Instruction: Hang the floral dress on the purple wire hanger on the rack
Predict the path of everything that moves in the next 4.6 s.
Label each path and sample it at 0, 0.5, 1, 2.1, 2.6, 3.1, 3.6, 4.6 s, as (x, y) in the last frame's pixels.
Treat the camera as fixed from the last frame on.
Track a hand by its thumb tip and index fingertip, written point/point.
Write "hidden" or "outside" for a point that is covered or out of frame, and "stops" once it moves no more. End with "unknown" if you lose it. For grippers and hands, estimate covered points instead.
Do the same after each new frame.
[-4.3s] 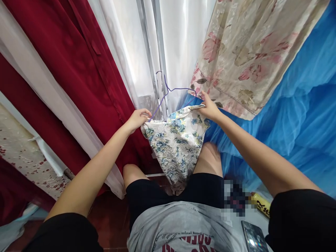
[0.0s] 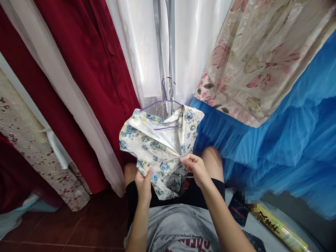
floral dress: (163, 150) (168, 145) (166, 144) (167, 142) (178, 152) (178, 172) (194, 147) (175, 146)
left hand: (151, 168)/(145, 161) (175, 163)/(176, 164) (169, 168)/(172, 167) (119, 96)/(122, 99) (152, 134)/(152, 136) (186, 138)/(187, 140) (171, 158)/(167, 163) (136, 133)/(137, 135)
right hand: (180, 158)/(184, 163) (176, 157)/(177, 161) (170, 106)/(170, 108) (167, 133)/(169, 136) (184, 147)/(186, 152) (178, 161)/(179, 161) (209, 111)/(211, 111) (179, 107)/(179, 113)

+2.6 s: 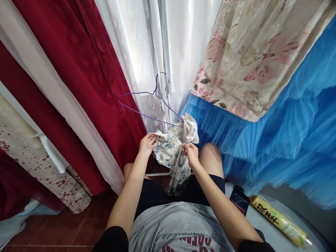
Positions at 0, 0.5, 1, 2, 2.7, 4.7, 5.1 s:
floral dress: (176, 150) (176, 172) (192, 145) (172, 145) hidden (168, 138) (174, 146)
purple wire hanger: (153, 106) (153, 106) (153, 106) (153, 106) (153, 106) (175, 95) (168, 108)
left hand: (150, 134)/(149, 135) (183, 137)/(184, 139) (169, 158)/(165, 162) (133, 133)/(134, 135) unknown
right hand: (182, 145)/(185, 150) (176, 161)/(177, 160) (206, 108)/(208, 108) (175, 104)/(175, 111) unknown

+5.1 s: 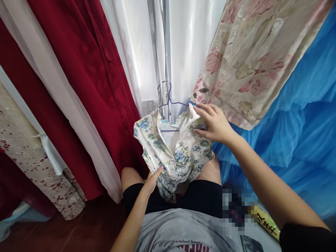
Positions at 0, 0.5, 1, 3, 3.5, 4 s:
floral dress: (173, 150) (167, 150) (174, 143) (189, 150) (190, 174) (178, 168)
left hand: (162, 166)/(160, 158) (160, 175)/(156, 166) (173, 168)/(170, 162) (170, 136)/(172, 138) (194, 155)/(198, 156) (149, 162)/(145, 164)
right hand: (193, 132)/(192, 110) (174, 158)/(176, 163) (177, 161)/(178, 169) (207, 150)/(209, 154) (203, 148)/(191, 158) (190, 146)/(191, 147)

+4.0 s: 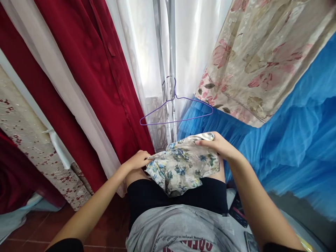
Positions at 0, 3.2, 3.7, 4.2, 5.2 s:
floral dress: (182, 165) hidden hidden (165, 151) (170, 144)
purple wire hanger: (176, 109) hidden hidden (166, 110) (166, 110)
right hand: (195, 143)/(195, 144) (208, 185)/(197, 184) (201, 186)/(193, 189) (182, 165)/(180, 165) (171, 151)/(174, 159)

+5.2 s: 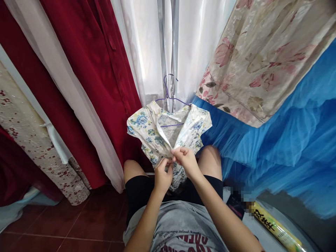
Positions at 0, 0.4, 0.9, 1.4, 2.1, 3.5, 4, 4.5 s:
floral dress: (169, 142) (170, 144) (171, 142) (174, 140) (185, 180) (176, 144) (170, 140) (173, 143)
left hand: (172, 164)/(173, 167) (172, 161)/(174, 161) (170, 107)/(171, 108) (135, 128)/(134, 131) (193, 151)/(194, 145) (138, 134)/(137, 136) (138, 105)/(141, 102) (144, 106)/(144, 105)
right hand: (170, 149)/(173, 157) (168, 107)/(170, 113) (171, 114)/(174, 119) (173, 140)/(177, 145) (184, 160)/(183, 163) (181, 106)/(182, 108) (184, 105)/(182, 108) (217, 118)/(204, 120)

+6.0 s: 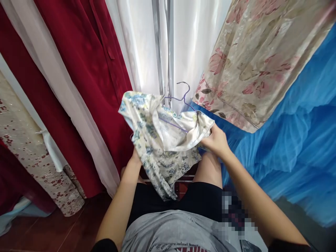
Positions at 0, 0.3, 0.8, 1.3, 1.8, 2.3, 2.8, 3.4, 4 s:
floral dress: (165, 143) (167, 146) (172, 147) (169, 148) (175, 144) (172, 144) (173, 146) (175, 144) (188, 153)
purple wire hanger: (178, 112) (171, 105) (173, 114) stops
right hand: (196, 135)/(201, 124) (195, 122)/(198, 106) (186, 168)/(184, 167) (180, 166)/(183, 174) (183, 159)/(185, 168) (175, 110)/(177, 116) (173, 119)/(177, 125) (168, 138)/(172, 142) (202, 154)/(203, 161)

